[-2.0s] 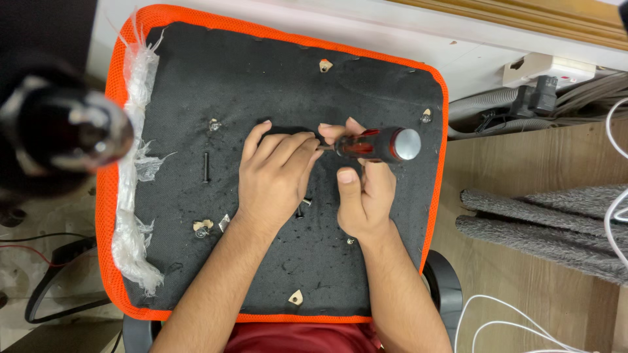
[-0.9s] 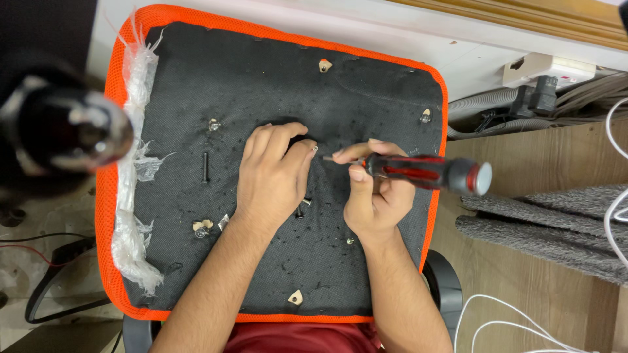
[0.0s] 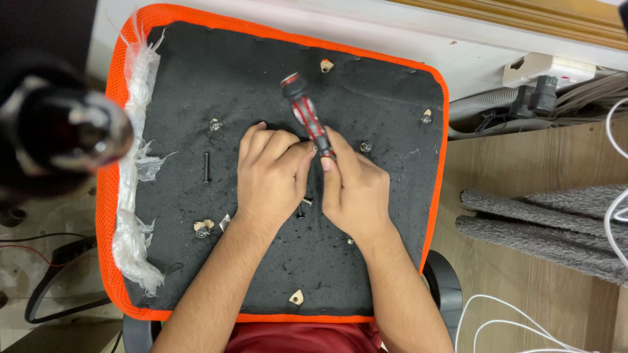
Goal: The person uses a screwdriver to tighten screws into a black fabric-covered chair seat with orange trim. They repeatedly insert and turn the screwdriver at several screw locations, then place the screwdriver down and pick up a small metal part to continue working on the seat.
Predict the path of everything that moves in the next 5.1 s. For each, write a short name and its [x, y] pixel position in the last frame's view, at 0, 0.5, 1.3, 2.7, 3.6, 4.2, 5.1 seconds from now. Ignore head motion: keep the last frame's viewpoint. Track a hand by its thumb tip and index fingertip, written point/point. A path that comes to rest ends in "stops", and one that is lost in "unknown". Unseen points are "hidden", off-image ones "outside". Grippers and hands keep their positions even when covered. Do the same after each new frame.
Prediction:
red and black screwdriver: [311, 122] [317, 118] [302, 122] [323, 118] [403, 156] [402, 154] [392, 147]
left hand: [311, 152]/[311, 147] [313, 152]/[310, 148] [305, 151]/[305, 152] [309, 152]/[310, 147] [321, 152]/[316, 142] [329, 157]/[325, 143] [324, 150]/[322, 139]
right hand: [328, 155]/[327, 127] [332, 157]/[337, 127] [317, 161]/[323, 132] [334, 163]/[341, 139] [360, 156]/[373, 136] [358, 153]/[370, 142] [355, 152]/[372, 139]

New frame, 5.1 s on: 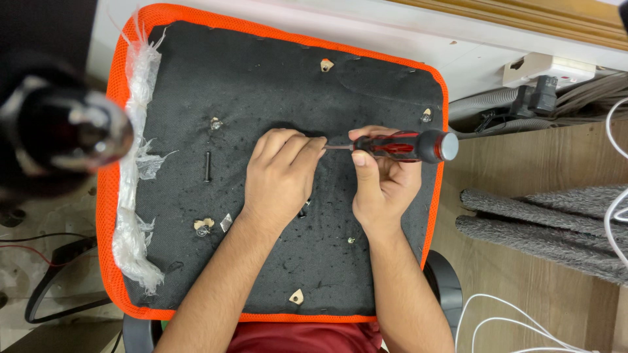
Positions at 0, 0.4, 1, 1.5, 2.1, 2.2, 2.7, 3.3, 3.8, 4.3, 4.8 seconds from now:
red and black screwdriver: [392, 146] [400, 139] [394, 143] [387, 150] [396, 151] [394, 153] [398, 152] [405, 146] [402, 156] [395, 167] [396, 166]
right hand: [356, 152]/[373, 138] [366, 148]/[368, 123] [360, 155]/[358, 122] [346, 154]/[354, 126] [360, 158]/[367, 129] [356, 158]/[360, 132] [362, 164]/[372, 137] [365, 155]/[373, 136] [359, 154]/[371, 137] [342, 160]/[371, 146] [338, 163]/[365, 144]

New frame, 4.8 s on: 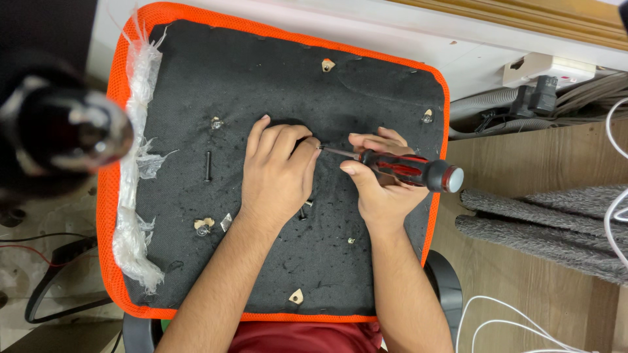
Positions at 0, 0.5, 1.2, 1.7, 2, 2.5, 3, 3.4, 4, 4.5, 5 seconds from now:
red and black screwdriver: [397, 167] [399, 161] [397, 157] [397, 160] [400, 153] [398, 157] [391, 155] stops
right hand: [340, 163]/[367, 145] [354, 160]/[360, 139] [351, 157]/[368, 142] [351, 161]/[370, 143] [363, 160]/[363, 127] [354, 154]/[356, 133] [342, 152]/[356, 138] [351, 155]/[345, 135] [351, 156]/[353, 125] [475, 162]/[397, 155] [453, 125]/[413, 157]

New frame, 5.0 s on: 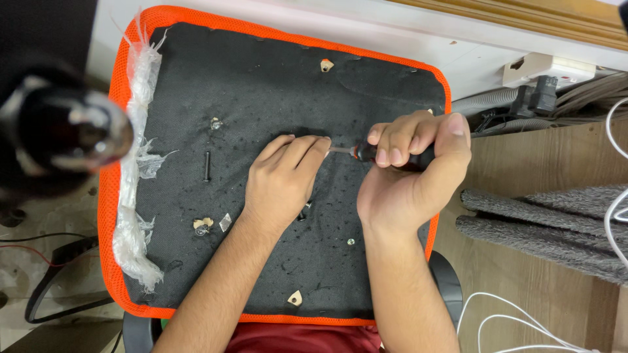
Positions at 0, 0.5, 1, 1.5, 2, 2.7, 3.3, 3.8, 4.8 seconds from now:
right hand: [455, 123]/[415, 156] [462, 127]/[415, 164] [470, 124]/[417, 160] [444, 115]/[413, 159] [414, 154]/[423, 124] [388, 150]/[432, 131] [386, 174]/[409, 144] [389, 176]/[408, 150] [399, 151]/[417, 141]

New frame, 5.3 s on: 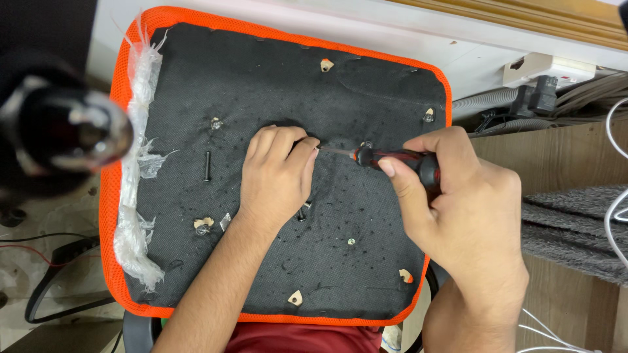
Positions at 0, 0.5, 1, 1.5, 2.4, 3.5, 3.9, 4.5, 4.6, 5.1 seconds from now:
red and black screwdriver: [391, 162] [390, 155] [388, 152] [385, 159] [394, 156] [384, 160] [385, 152] [397, 153] [401, 149] [460, 186]
left hand: [316, 151]/[316, 142] [316, 151]/[315, 142] [316, 152]/[315, 142] [316, 152]/[315, 142] [316, 151]/[315, 142] [311, 152]/[314, 142] [310, 151]/[313, 142] [299, 153]/[308, 139] [294, 152]/[304, 137] [299, 155]/[304, 148]
right hand: [388, 160]/[420, 146] [383, 153]/[427, 151] [379, 157]/[421, 135] [375, 177]/[403, 139] [388, 158]/[431, 142] [429, 174]/[401, 163] [432, 142]/[407, 163] [478, 158]/[417, 139] [470, 168]/[424, 137] [548, 223]/[491, 181]

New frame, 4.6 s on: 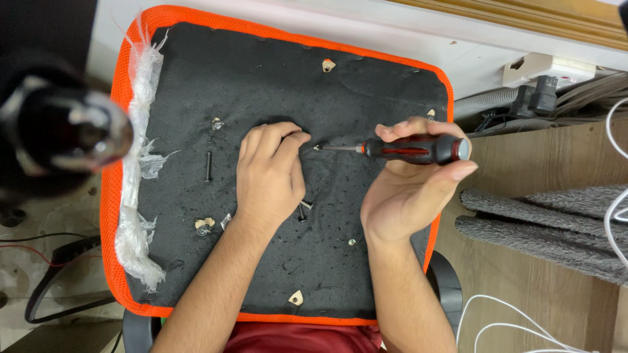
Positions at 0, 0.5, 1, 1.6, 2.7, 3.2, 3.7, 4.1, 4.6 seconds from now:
red and black screwdriver: [401, 149] [461, 186] [384, 159] [286, 146] [307, 141] stops
left hand: [294, 151]/[305, 136] [299, 154]/[304, 148] [329, 199]/[332, 149] [303, 161]/[259, 111] [317, 169]/[300, 134] stops
right hand: [471, 168]/[425, 136] [549, 223]/[492, 181] [357, 162]/[373, 149] [353, 141]/[356, 138] [369, 155]/[370, 132] [362, 151]/[372, 123] [368, 153]/[377, 116] stops

